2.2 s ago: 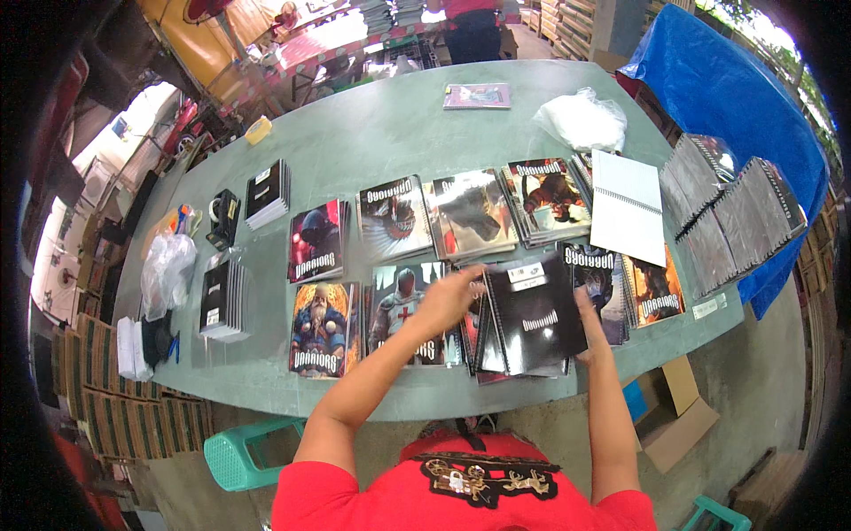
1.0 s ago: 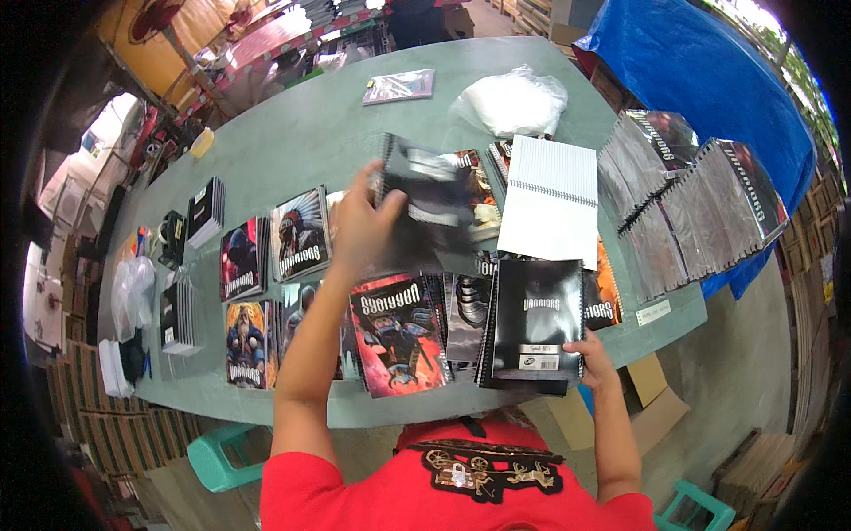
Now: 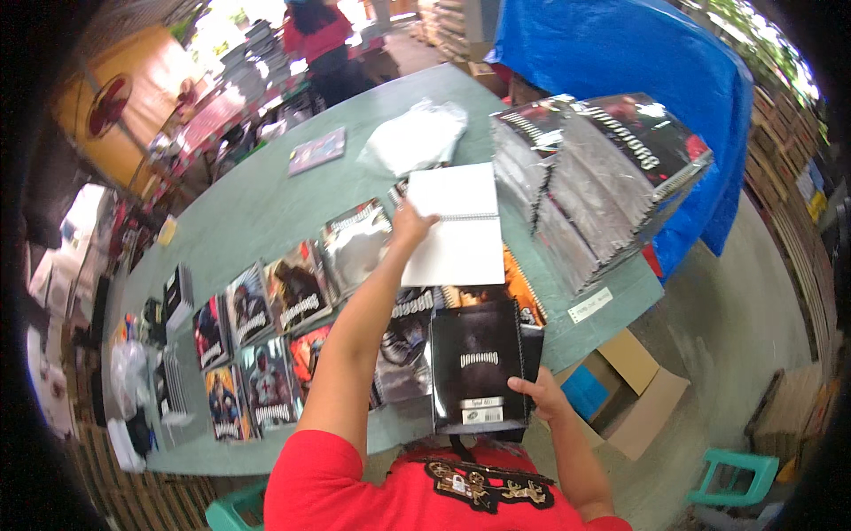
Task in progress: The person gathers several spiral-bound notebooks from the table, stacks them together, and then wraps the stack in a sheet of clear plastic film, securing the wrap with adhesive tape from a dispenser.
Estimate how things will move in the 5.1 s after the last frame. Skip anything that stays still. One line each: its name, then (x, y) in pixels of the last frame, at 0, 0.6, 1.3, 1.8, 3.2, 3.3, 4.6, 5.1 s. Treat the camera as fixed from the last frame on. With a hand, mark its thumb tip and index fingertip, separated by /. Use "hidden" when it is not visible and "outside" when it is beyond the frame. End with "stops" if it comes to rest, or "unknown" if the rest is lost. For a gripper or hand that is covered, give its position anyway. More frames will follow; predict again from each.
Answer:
stack of black spiral notebooks: (481, 366) (529, 370) (520, 366) (527, 360) (523, 362) (517, 362) (411, 347) (195, 391)
spiral notebook with lined white pages: (452, 223) (449, 263) (510, 341) hidden hidden hidden hidden hidden
black-backed Warriors spiral notebook: (356, 244) (356, 244) (356, 244) (404, 333) hidden hidden hidden hidden
orange Warriors spiral notebook: (512, 292) (512, 292) (512, 292) (512, 292) (497, 335) (510, 357) hidden hidden
left hand: (441, 224)/(415, 205) (400, 242)/(413, 234) (459, 361)/(446, 329) (377, 309)/(376, 316) (453, 360)/(433, 362) (462, 366)/(440, 370) (357, 396)/(331, 317) (199, 417)/(178, 386)
right hand: (513, 384)/(511, 363) (550, 381)/(556, 367) (564, 368)/(548, 360) (551, 364)/(556, 345) (577, 356)/(547, 349) (570, 359)/(548, 352) (454, 401)/(469, 347) (213, 405)/(212, 353)

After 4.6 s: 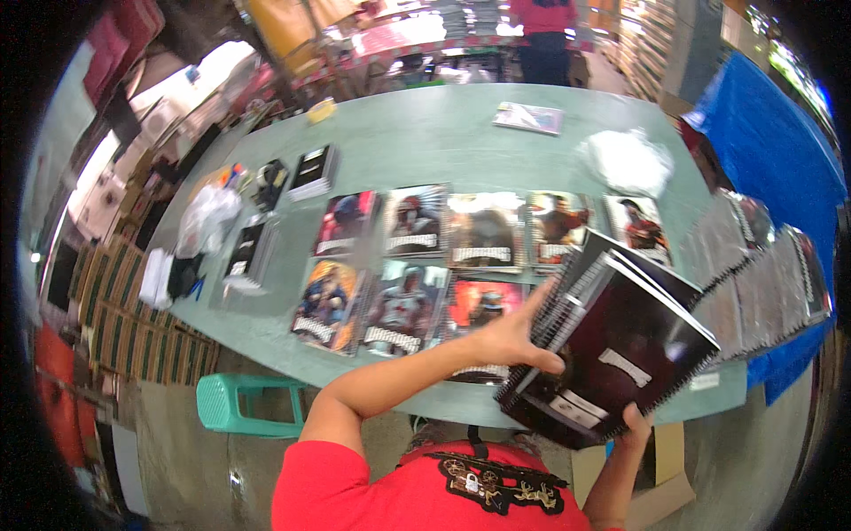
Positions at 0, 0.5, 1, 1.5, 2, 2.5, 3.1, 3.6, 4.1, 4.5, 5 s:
stack of black spiral notebooks: (609, 345) (286, 278) (265, 272) (259, 271) (262, 267) (273, 253) (290, 285) (287, 168) (302, 164) (293, 164) (293, 164)
left hand: (550, 372)/(542, 281) (286, 310)/(272, 265) (273, 312)/(253, 258) (277, 304)/(278, 246) (289, 294)/(295, 250) (281, 278)/(298, 242) (312, 314)/(323, 280) (277, 163)/(280, 163) (295, 161)/(293, 160) (285, 313)/(284, 305) (244, 260)/(257, 271)
right hand: (617, 409)/(631, 366) (315, 305)/(344, 250) (289, 300)/(319, 242) (285, 289)/(308, 281) (293, 271)/(304, 273) (288, 290)/(338, 251) (272, 304)/(319, 262) (329, 166)/(337, 171) (341, 162)/(359, 173) (289, 204)/(301, 205) (279, 286)/(290, 287)

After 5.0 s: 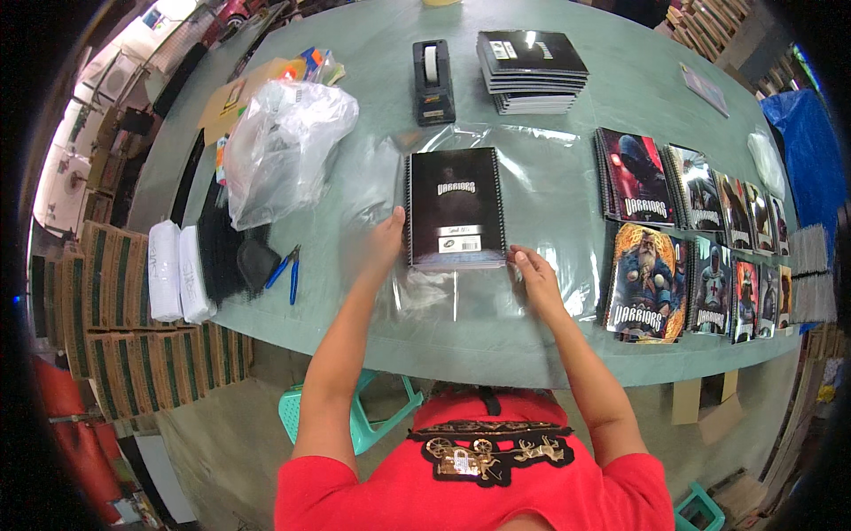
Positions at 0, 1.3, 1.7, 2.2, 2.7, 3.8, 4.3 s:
clear plastic film sheet: (489, 223) (508, 230) (506, 226) (463, 221) (462, 208) (447, 225) (446, 223)
left hand: (398, 209)/(410, 224) (488, 262)/(478, 257) (427, 177)/(407, 166) (460, 190)/(427, 156) (488, 121)/(494, 101) (390, 218)/(389, 210) (497, 259)/(503, 247)
right hand: (516, 255)/(510, 251) (551, 224)/(542, 239) (572, 223)/(565, 232) (445, 240)/(456, 241) (450, 242)/(456, 219) (439, 235)/(444, 196) (446, 258)/(438, 194)

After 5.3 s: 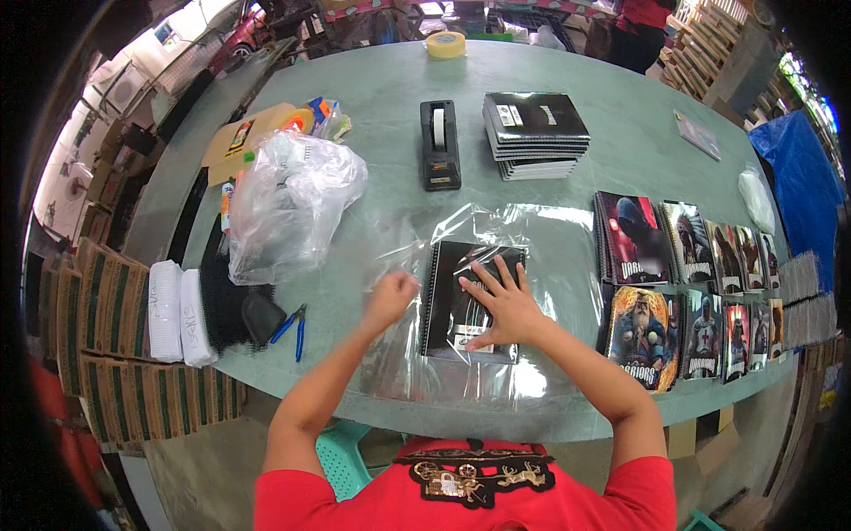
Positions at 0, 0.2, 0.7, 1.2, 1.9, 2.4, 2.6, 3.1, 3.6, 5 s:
stack of black spiral notebooks: (473, 300) (475, 300) (479, 298) (477, 306) (474, 306) (478, 304) (474, 306) (479, 308) (494, 314) (494, 309)
clear plastic film sheet: (455, 300) (459, 302) (473, 298) (473, 309) (472, 304) (478, 301) (474, 306) (479, 295) (494, 314) (496, 311)
left hand: (408, 282)/(409, 287) (403, 288)/(401, 297) (471, 321)/(463, 316) (472, 324)/(465, 317) (424, 152)/(421, 160) (438, 211)/(425, 212) (489, 296)/(468, 288) (457, 288)/(425, 265) (473, 349)/(451, 275) (460, 322)/(467, 315)
right hand: (468, 351)/(463, 280) (469, 350)/(468, 276) (470, 348)/(469, 276) (448, 231)/(436, 227) (466, 303)/(473, 301) (478, 331)/(487, 258) (476, 331)/(491, 255) (503, 301)/(538, 271) (547, 311)/(534, 286) (523, 347)/(503, 316)

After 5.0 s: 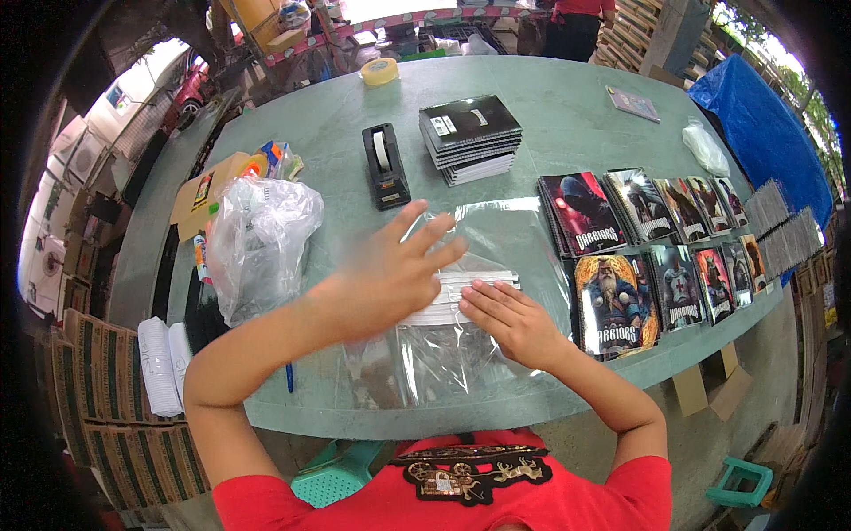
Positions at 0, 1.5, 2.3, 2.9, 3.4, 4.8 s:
stack of black spiral notebooks: (455, 300) (456, 295) (454, 303) (450, 294) (448, 287) (475, 328)
clear plastic film sheet: (455, 300) (455, 287) (454, 303) (450, 294) (448, 287) (475, 328)
left hand: (421, 314)/(426, 307) (451, 292)/(446, 274) (385, 181)/(381, 183) (365, 204)/(367, 219) (458, 328)/(454, 342) (480, 433)/(480, 406)
right hand: (491, 331)/(464, 304) (474, 298)/(473, 266) (480, 329)/(447, 297) (482, 326)/(448, 293) (486, 320)/(448, 283) (563, 352)/(563, 315)

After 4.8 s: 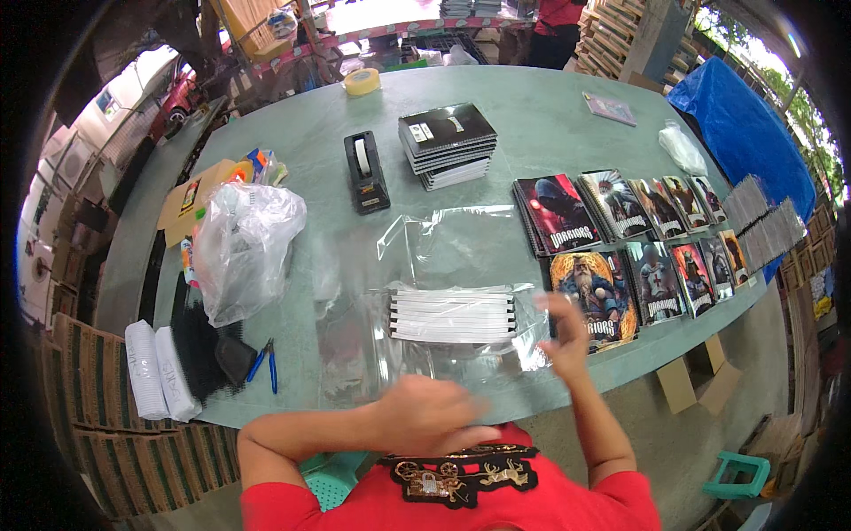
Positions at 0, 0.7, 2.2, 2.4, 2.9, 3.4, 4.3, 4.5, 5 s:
stack of black spiral notebooks: (452, 316) (453, 312) (448, 301) (458, 309) (452, 294) (450, 283) (444, 304) (444, 348) (502, 371)
clear plastic film sheet: (452, 316) (453, 312) (449, 297) (459, 309) (455, 300) (456, 297) (445, 302) (445, 341) (495, 366)
left hand: (460, 418)/(459, 392) (424, 313)/(421, 307) (437, 307)/(439, 272) (442, 321)/(450, 292) (435, 348)/(442, 338) (374, 179)/(371, 188) (445, 332)/(433, 349) (404, 354)/(409, 362) (476, 402)/(445, 342)
right hand: (539, 340)/(539, 306) (484, 349)/(460, 324) (469, 303)/(479, 280) (478, 316)/(468, 297) (478, 335)/(450, 303) (485, 333)/(450, 300) (457, 330)/(449, 305) (462, 360)/(455, 336) (524, 354)/(490, 358)

